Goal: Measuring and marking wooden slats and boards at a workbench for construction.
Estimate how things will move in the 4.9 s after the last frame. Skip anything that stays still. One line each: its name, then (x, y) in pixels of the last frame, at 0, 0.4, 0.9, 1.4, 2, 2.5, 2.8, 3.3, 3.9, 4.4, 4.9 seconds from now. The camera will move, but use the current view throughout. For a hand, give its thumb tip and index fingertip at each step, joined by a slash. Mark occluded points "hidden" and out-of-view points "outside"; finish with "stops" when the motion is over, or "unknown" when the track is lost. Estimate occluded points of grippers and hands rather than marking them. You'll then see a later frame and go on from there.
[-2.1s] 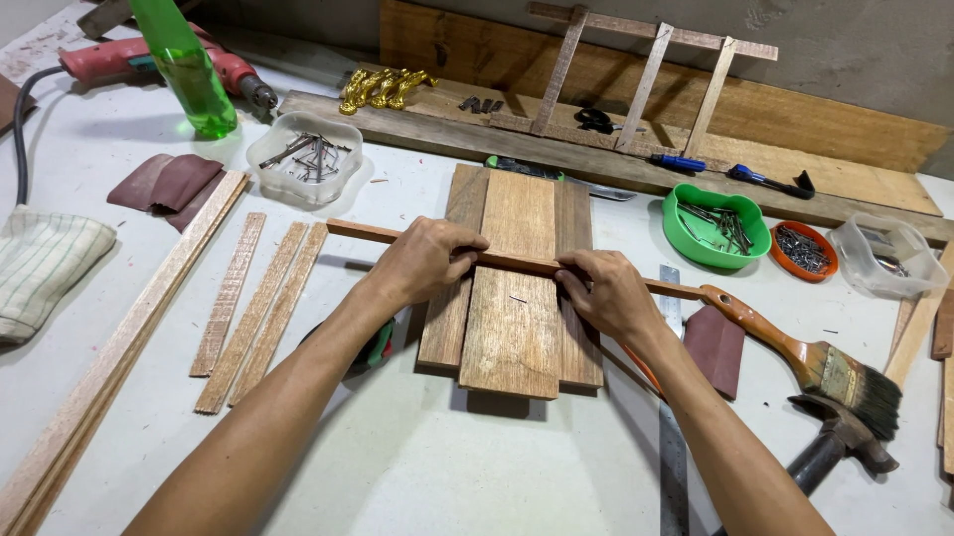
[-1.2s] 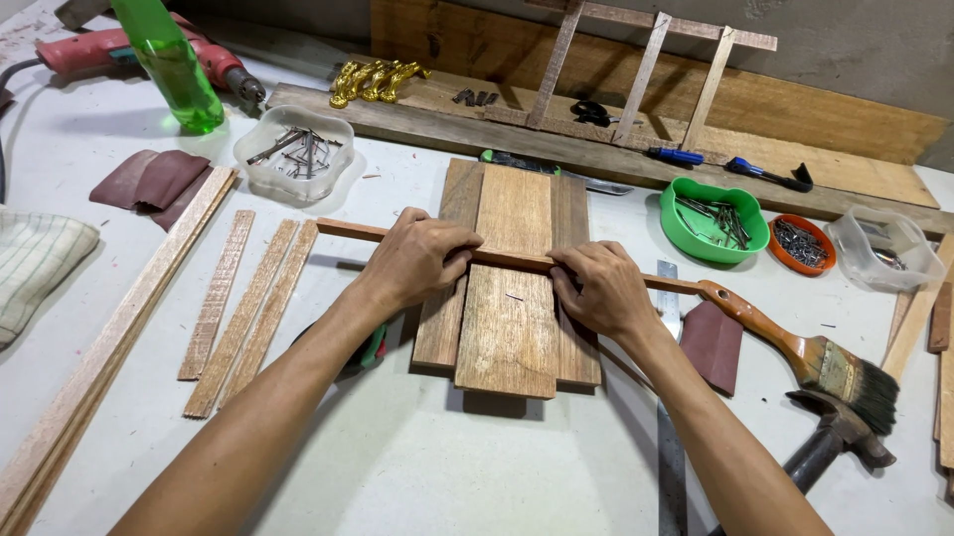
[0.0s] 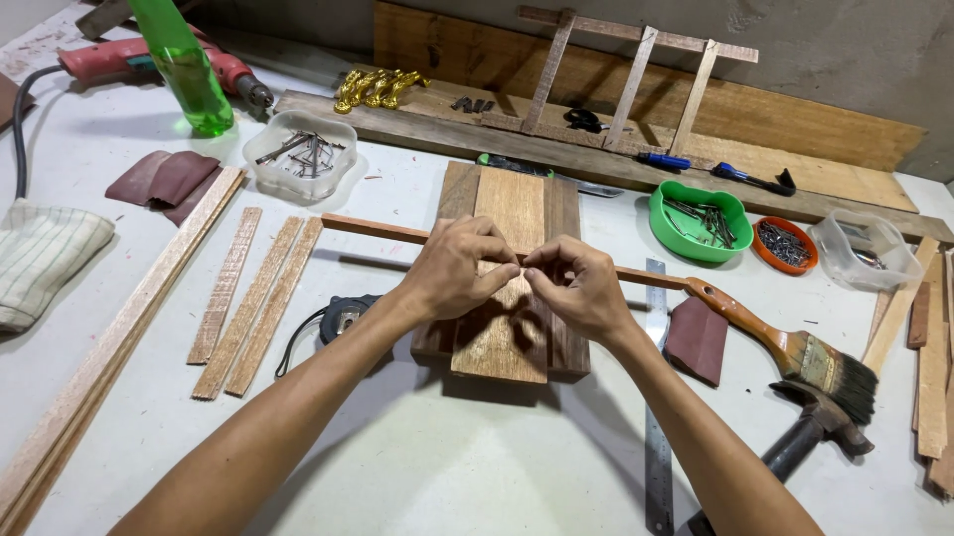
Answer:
reddish wooden slat: (507, 256) (508, 253) (498, 246) (497, 245) (500, 245) (501, 245) (489, 244) (474, 246) (488, 243) (241, 240) (32, 288)
left hand: (515, 276)/(509, 274) (499, 259)/(498, 244) (497, 254)/(494, 249) (497, 255)/(496, 250) (499, 247)/(502, 243) (498, 253)/(494, 241) (481, 252)/(475, 247) (478, 249)/(475, 238) (487, 255)/(481, 246) (288, 243)/(279, 220) (106, 287)/(88, 279)
right hand: (531, 273)/(531, 270) (526, 254)/(528, 251) (516, 261)/(523, 255) (515, 258)/(521, 248) (518, 258)/(521, 252) (518, 259)/(523, 256) (524, 260)/(529, 253) (536, 273)/(545, 271) (559, 267)/(558, 254) (340, 210)/(353, 196) (132, 277)/(109, 225)

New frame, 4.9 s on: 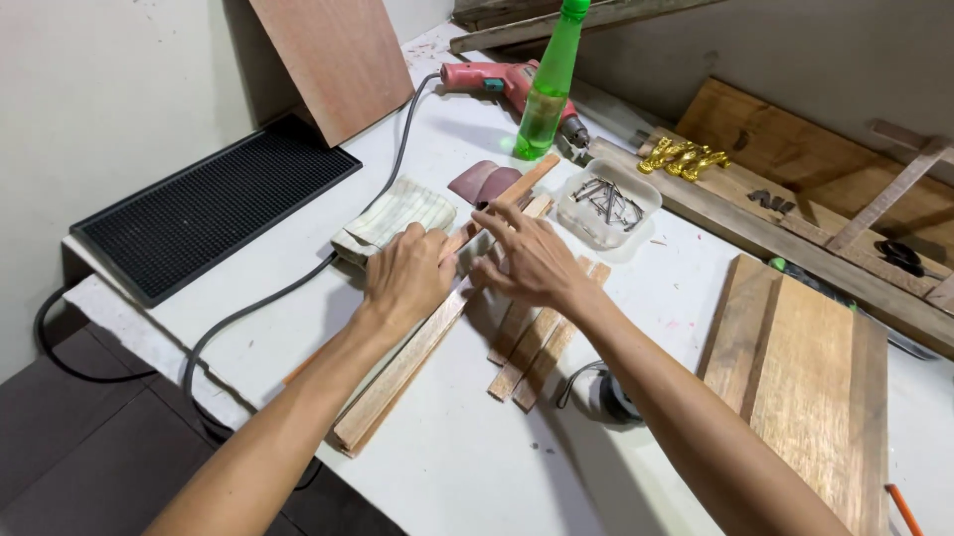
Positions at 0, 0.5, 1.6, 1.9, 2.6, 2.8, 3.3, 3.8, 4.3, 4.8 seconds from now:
reddish wooden slat: (440, 253) (437, 251) (636, 269) hidden hidden hidden hidden hidden hidden hidden
left hand: (451, 260)/(439, 247) (446, 256)/(436, 256) outside/(935, 518) outside outside outside outside outside outside outside
right hand: (476, 263)/(476, 215) (467, 264)/(473, 225) outside outside outside outside outside outside outside outside

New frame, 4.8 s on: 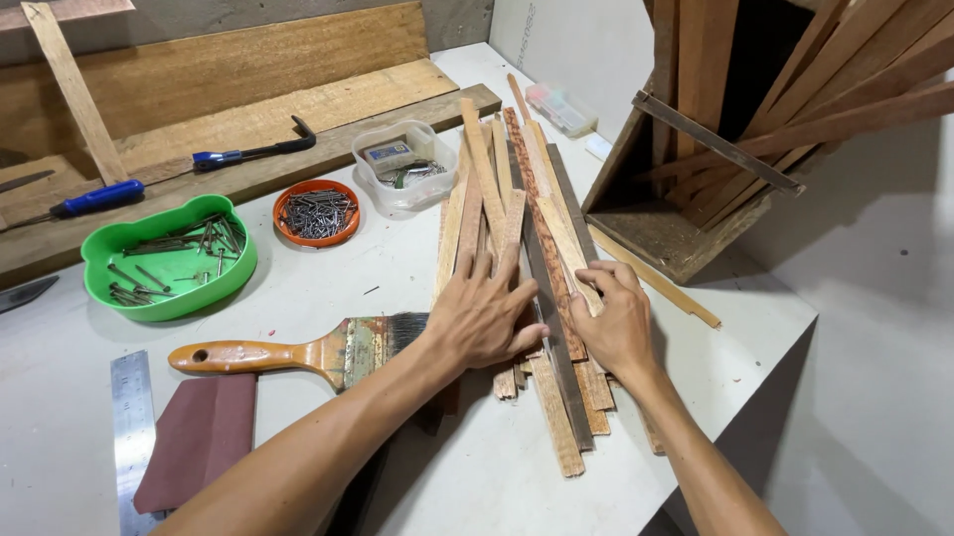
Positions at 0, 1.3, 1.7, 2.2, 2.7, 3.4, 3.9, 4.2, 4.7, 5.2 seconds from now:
wooden slat with mottled edge: (544, 238) (544, 238) (540, 244) (539, 245) (539, 245) (529, 265) (528, 267) (531, 266) (543, 261) (378, 308)
dark brown wooden slat: (546, 298) (546, 298) (533, 289) (521, 278) (509, 274) (517, 273) (517, 268) (520, 267) (526, 254) (507, 303)
left hand: (549, 330)/(530, 283) (509, 294)/(488, 304) (559, 353)/(510, 337) (539, 351)/(509, 328) (524, 320)/(510, 328) (524, 311)/(518, 298) (527, 301)/(518, 293) (530, 301)/(519, 290) (544, 284)/(521, 270) (374, 365)/(384, 365)
right hand: (578, 298)/(580, 276) (556, 309)/(565, 293) (553, 310)/(557, 287) (549, 306)/(557, 286) (553, 314)/(567, 313) (534, 332)/(544, 288) (535, 329)/(541, 282) (535, 328)/(544, 284) (543, 342)/(542, 335) (435, 363)/(454, 300)

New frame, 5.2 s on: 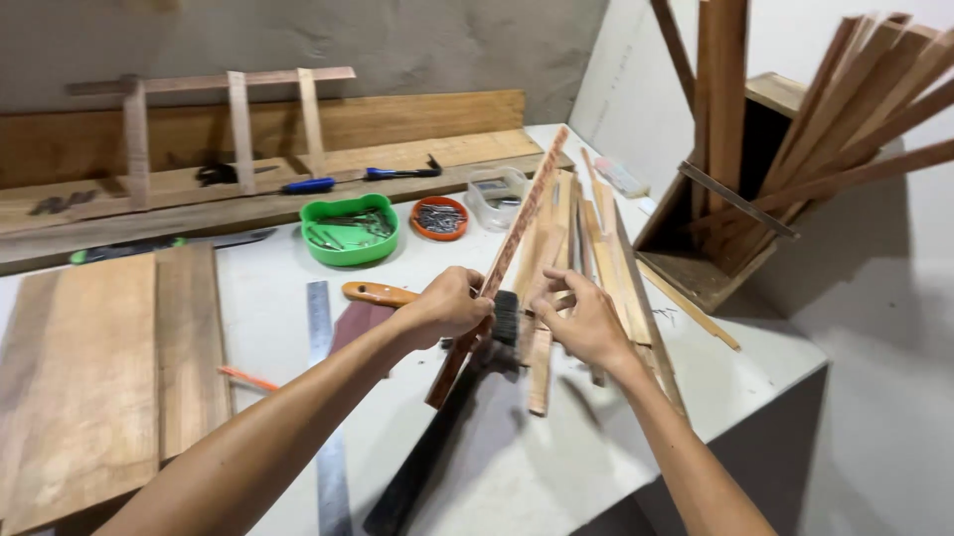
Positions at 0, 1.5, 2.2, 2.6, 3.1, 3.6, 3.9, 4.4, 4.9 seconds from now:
wooden slat with mottled edge: (499, 268) outside outside outside outside outside outside outside outside
left hand: (493, 302)/(495, 308) outside outside outside outside outside outside outside outside
right hand: (533, 306)/(548, 273) outside outside outside outside outside outside outside (7, 463)/(6, 415)

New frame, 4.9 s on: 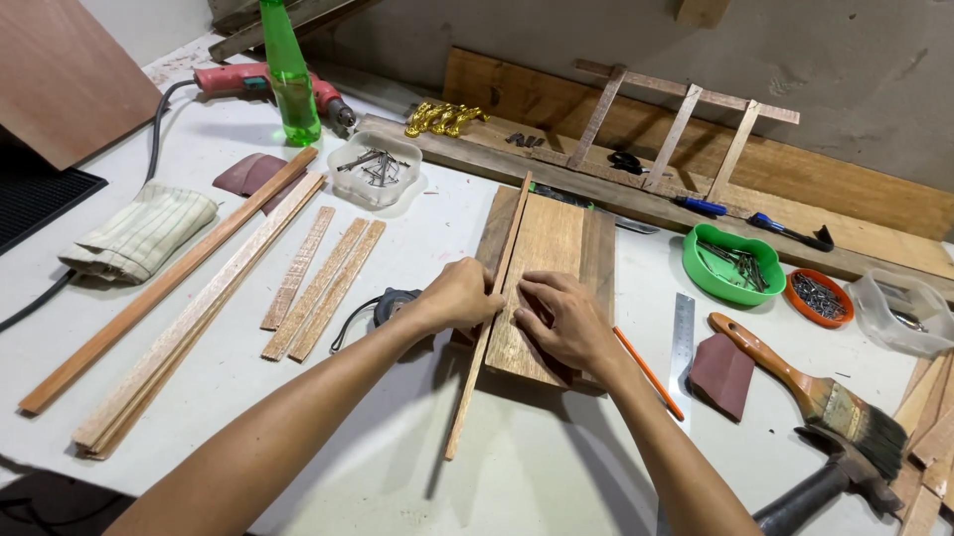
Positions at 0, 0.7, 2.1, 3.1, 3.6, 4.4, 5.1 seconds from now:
wooden slat with mottled edge: (493, 301) (504, 293) (510, 306) (514, 302) (518, 270) (534, 263) (538, 263)
left hand: (500, 301)/(491, 303) (507, 299)/(501, 283) (511, 307)/(506, 281) (510, 310)/(513, 286) (501, 271)/(512, 268) (510, 261)/(512, 257) (512, 258)/(517, 254)
right hand: (519, 312)/(523, 281) (523, 299)/(526, 281) (538, 291)/(526, 265) (559, 286)/(565, 243) (578, 299)/(587, 280) (591, 290)/(597, 281) (589, 287)/(594, 281)

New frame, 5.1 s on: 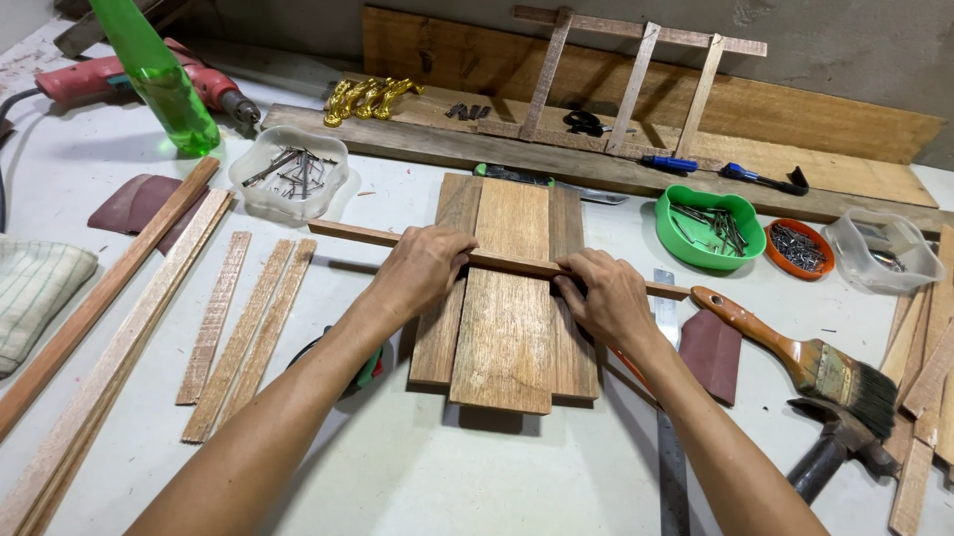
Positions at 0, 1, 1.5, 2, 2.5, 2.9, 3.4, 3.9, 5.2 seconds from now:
wooden slat with mottled edge: (499, 261) (504, 272) (493, 306) (505, 269) (507, 212) (506, 212) (508, 219) (507, 218) (511, 236)
narrow light wooden board: (508, 290) (507, 305) (502, 340) (511, 341) stops
left hand: (468, 258)/(474, 252) (500, 322)/(460, 311) (485, 341)/(440, 342) (473, 269)/(469, 261) (484, 220)/(483, 206) (485, 221)/(479, 216) (487, 228)/(488, 216) (486, 227)/(485, 210) (708, 298)/(699, 286)
right hand: (559, 279)/(564, 271) (538, 322)/(555, 315) (538, 353)/(560, 349) (566, 289)/(567, 277) (561, 227)/(563, 218) (559, 229)/(560, 220) (561, 238)/(557, 219) (560, 240)/(558, 215) (778, 319)/(780, 303)

